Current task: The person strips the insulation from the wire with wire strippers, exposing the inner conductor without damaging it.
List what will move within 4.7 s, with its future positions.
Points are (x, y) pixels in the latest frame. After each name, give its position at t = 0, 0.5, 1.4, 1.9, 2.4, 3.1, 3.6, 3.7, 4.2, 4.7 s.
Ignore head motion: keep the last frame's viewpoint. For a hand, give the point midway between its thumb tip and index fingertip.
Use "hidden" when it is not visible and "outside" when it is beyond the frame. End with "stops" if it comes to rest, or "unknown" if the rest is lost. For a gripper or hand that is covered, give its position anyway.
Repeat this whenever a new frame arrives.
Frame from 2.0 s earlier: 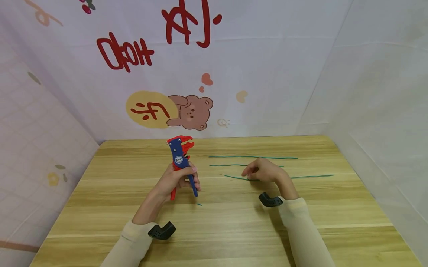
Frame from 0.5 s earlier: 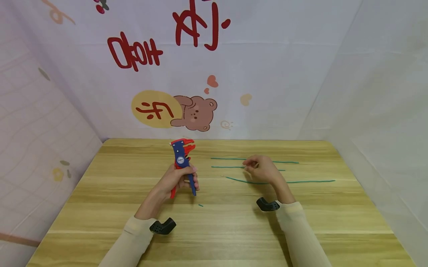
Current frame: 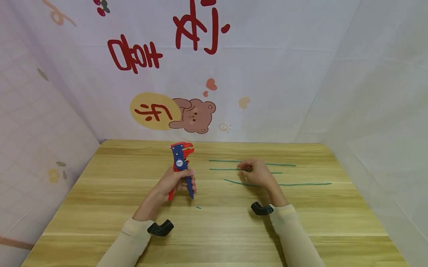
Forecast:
red and blue wire stripper: (180, 166) (182, 168) (184, 169) (185, 169) (186, 168) (187, 168) (188, 169) (189, 170) (191, 171) (193, 173)
green wire: (245, 171) (245, 172) (248, 174) (255, 169) (257, 168) (258, 165) (257, 162) stops
left hand: (193, 172) (193, 174) (196, 176) (197, 177) (198, 177) (199, 178) (201, 180) (201, 180) (203, 183) (205, 185)
right hand: (239, 172) (236, 173) (241, 173) (240, 167) (238, 166) (238, 163) stops

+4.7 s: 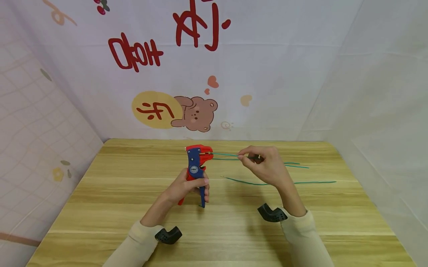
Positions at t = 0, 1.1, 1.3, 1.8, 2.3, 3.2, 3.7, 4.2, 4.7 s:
left hand: (207, 183) (209, 186) (209, 186) (209, 186) (210, 186) (210, 188) (212, 190) stops

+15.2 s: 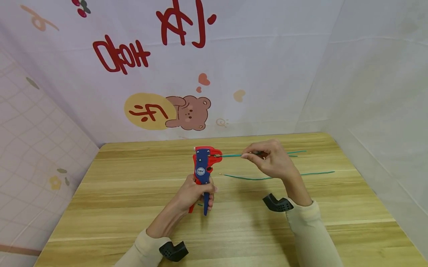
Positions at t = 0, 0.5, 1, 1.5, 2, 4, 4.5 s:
red and blue wire stripper: (201, 174) (202, 174) (202, 173) (202, 173) (201, 173) (145, 158) (183, 171)
green wire: (257, 154) (258, 154) (259, 154) (259, 154) (259, 155) (303, 148) (286, 149)
left hand: (215, 190) (216, 189) (215, 188) (216, 187) (215, 188) (169, 165) (198, 182)
right hand: (244, 159) (244, 160) (245, 160) (245, 160) (246, 160) (288, 147) (273, 150)

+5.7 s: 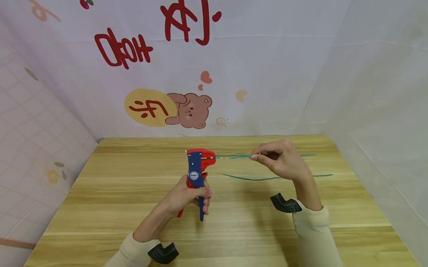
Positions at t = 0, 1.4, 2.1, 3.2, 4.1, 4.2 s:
red and blue wire stripper: (195, 177) (191, 171) (188, 171) (185, 169) stops
green wire: (265, 156) (270, 152) (263, 159) (259, 165) stops
left hand: (211, 194) (205, 181) (201, 181) (198, 178) stops
right hand: (253, 160) (253, 154) (252, 160) (247, 168) (245, 162) (245, 159)

